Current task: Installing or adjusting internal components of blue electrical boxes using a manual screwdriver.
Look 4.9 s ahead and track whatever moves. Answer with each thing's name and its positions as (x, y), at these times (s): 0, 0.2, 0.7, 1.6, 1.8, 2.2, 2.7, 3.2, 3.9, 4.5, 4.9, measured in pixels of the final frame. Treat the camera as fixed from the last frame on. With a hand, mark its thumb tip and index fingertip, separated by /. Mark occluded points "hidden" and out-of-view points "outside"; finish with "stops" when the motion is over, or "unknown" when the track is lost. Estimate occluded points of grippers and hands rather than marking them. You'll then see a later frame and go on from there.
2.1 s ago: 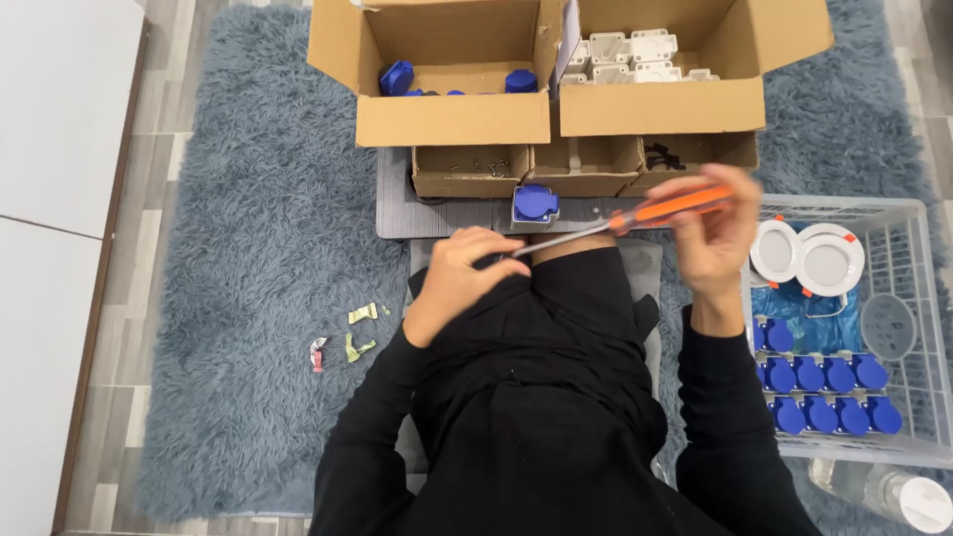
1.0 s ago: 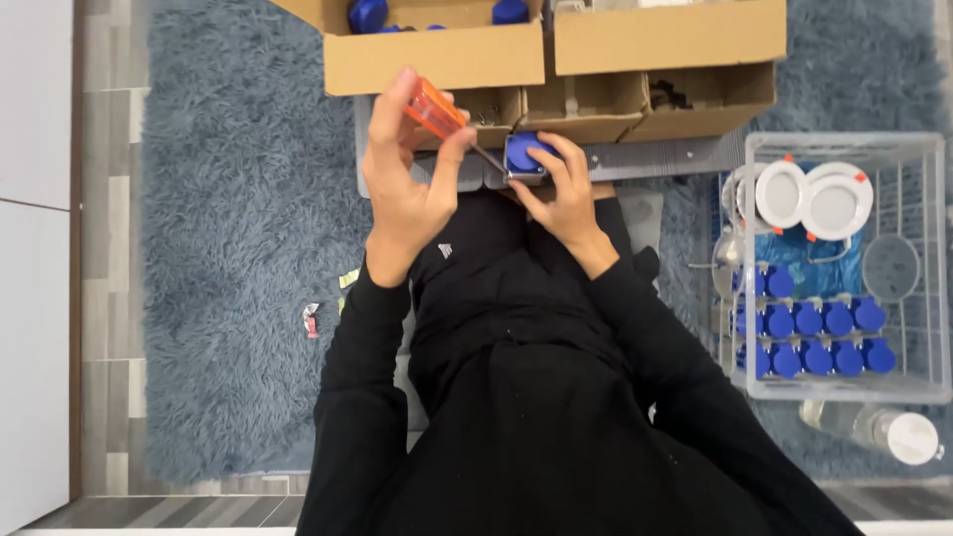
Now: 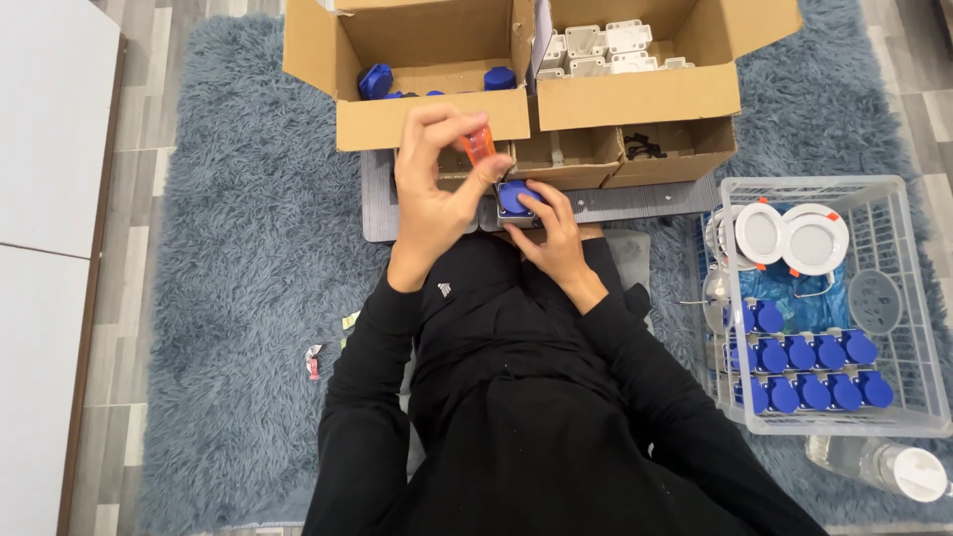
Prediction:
left hand: (511, 156)/(485, 111) (493, 143)/(497, 107) (486, 138)/(498, 100) (498, 144)/(502, 94) (509, 155)/(505, 99) (485, 142)/(507, 101) (509, 159)/(510, 106) (521, 161)/(515, 107) (497, 144)/(507, 105) (524, 162)/(514, 115) (528, 169)/(509, 115)

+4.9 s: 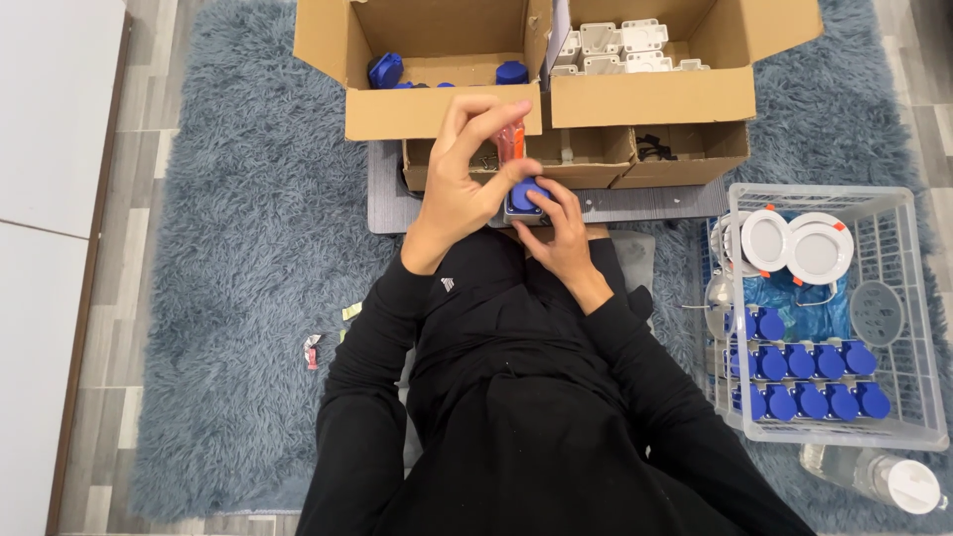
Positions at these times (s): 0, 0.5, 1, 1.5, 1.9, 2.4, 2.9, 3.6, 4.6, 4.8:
orange-handled screwdriver: (512, 149) (515, 147) (515, 145) (515, 151) (516, 150) (519, 148) (523, 153) (437, 127) (449, 145) (441, 146)
left hand: (542, 164)/(527, 109) (538, 162)/(532, 110) (535, 157)/(529, 103) (539, 161)/(533, 106) (538, 160)/(531, 109) (529, 160)/(533, 107) (527, 160)/(541, 113) (447, 136)/(388, 73) (456, 151)/(423, 113) (448, 150)/(408, 111)

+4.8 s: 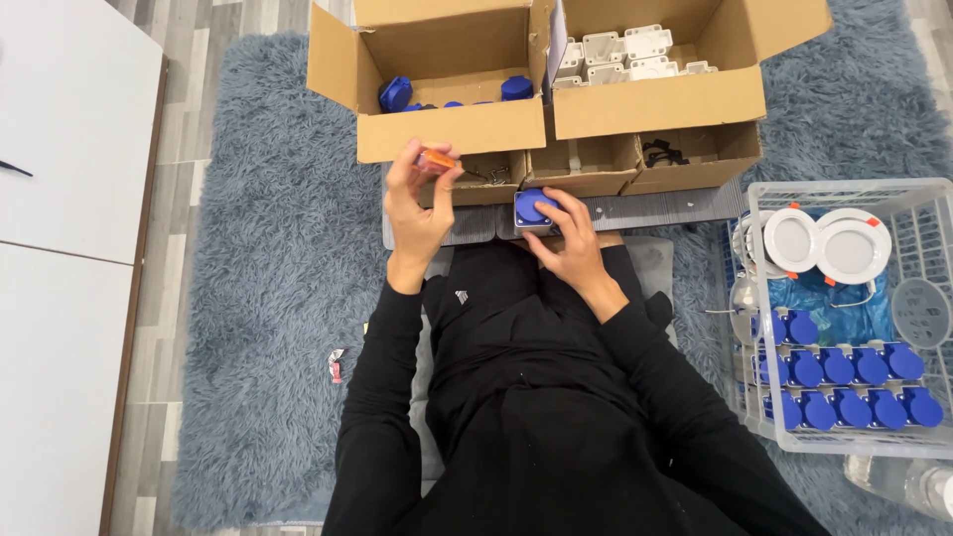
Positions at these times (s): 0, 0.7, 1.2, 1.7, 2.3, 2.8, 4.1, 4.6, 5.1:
orange-handled screwdriver: (447, 165) (398, 185) (387, 185) (361, 187) (385, 197) (385, 192) (484, 147) (492, 143) (498, 143)
left hand: (454, 168)/(413, 135) (394, 186)/(299, 175) (385, 183)/(285, 177) (350, 185)/(249, 187) (371, 198)/(265, 193) (373, 192)/(263, 182) (498, 159)/(462, 96) (493, 123)/(492, 75) (507, 125)/(496, 68)
right hand: (524, 230)/(536, 202) (501, 197)/(508, 162) (486, 167)/(476, 158) (491, 170)/(484, 160) (522, 187)/(514, 176) (544, 182)/(555, 145) (526, 230)/(535, 232) stops

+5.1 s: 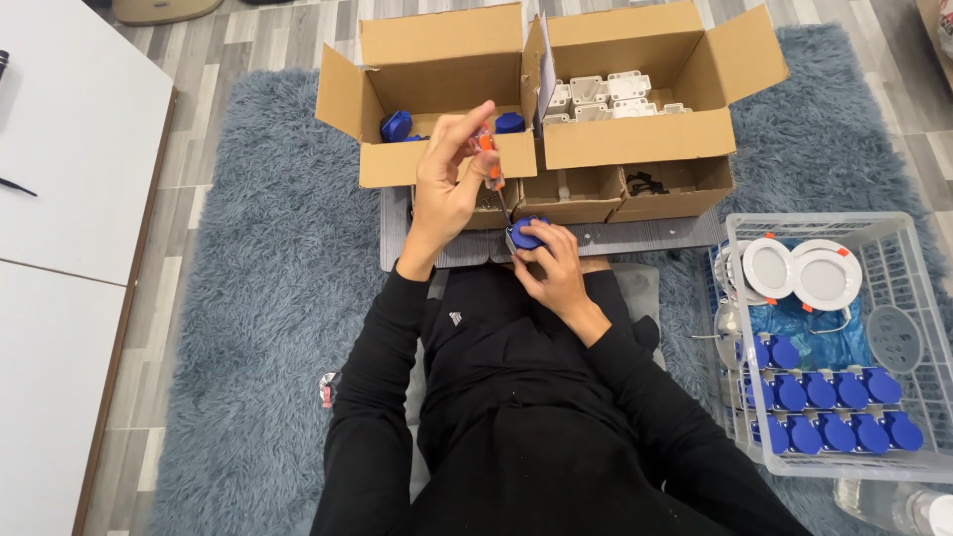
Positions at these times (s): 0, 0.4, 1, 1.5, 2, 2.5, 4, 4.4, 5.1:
left hand: (500, 152)/(490, 102) (510, 156)/(493, 103) (513, 154)/(494, 107) (511, 155)/(499, 112) (518, 162)/(503, 120) (513, 164)/(504, 122) (520, 171)/(501, 124) (509, 165)/(506, 122) (528, 174)/(519, 126)

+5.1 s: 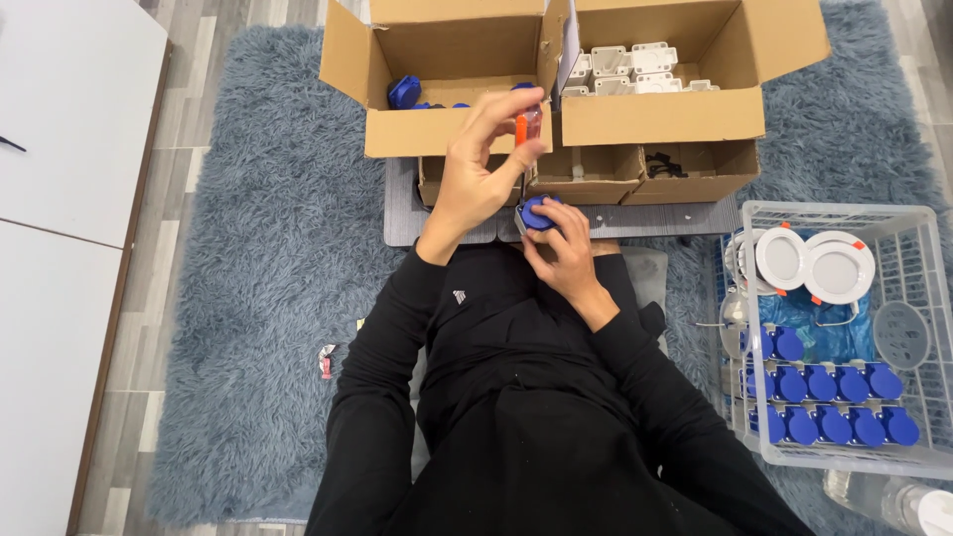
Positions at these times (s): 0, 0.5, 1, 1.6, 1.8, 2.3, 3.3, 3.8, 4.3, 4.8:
left hand: (545, 149)/(540, 96) (537, 136)/(536, 95) (549, 150)/(539, 102) (528, 136)/(536, 90) (542, 147)/(536, 94) (542, 147)/(533, 95) (525, 132)/(531, 89) stops

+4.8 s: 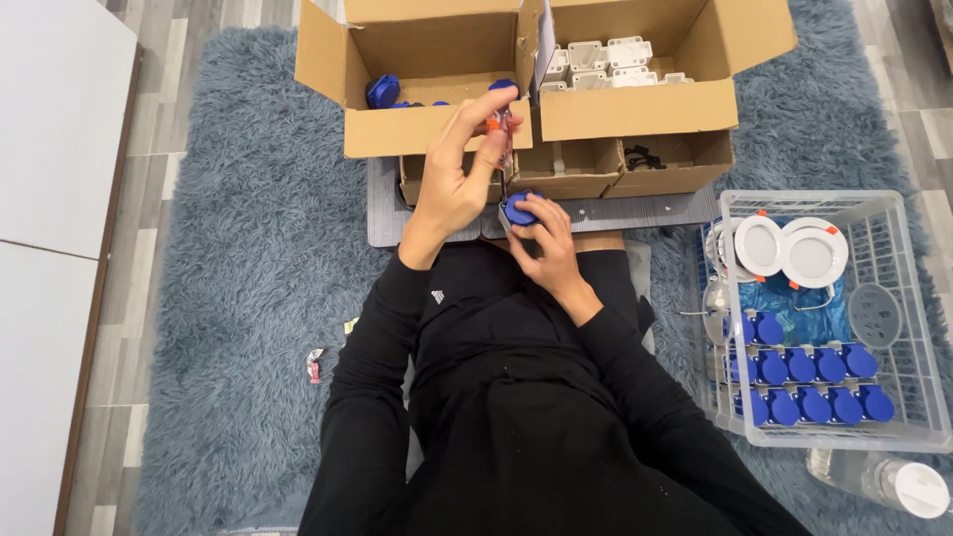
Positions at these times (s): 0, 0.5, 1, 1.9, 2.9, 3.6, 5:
orange-handled screwdriver: (502, 141) (501, 141) (500, 136) (506, 143) (498, 139) (501, 141) (490, 229)
left hand: (505, 135)/(512, 93) (500, 128)/(515, 94) (509, 136)/(512, 90) (502, 129)/(516, 89) (510, 129)/(511, 85) (503, 131)/(510, 87) (511, 244)/(493, 178)

